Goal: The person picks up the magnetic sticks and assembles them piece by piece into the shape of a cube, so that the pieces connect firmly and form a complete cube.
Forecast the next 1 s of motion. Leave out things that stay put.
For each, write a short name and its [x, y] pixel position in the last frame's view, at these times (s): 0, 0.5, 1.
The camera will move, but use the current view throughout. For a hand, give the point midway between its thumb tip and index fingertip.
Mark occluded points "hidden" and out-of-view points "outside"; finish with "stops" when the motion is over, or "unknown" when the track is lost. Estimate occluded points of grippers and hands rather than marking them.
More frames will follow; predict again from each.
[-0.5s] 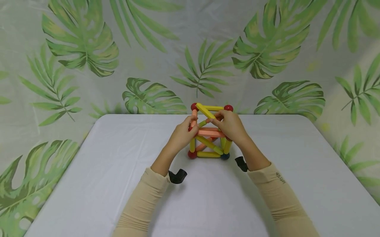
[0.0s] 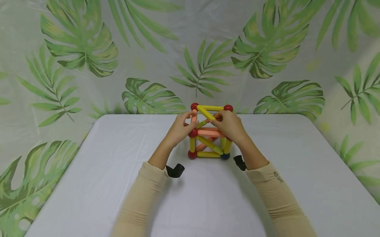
left hand: [200, 117] [201, 109] [201, 109]

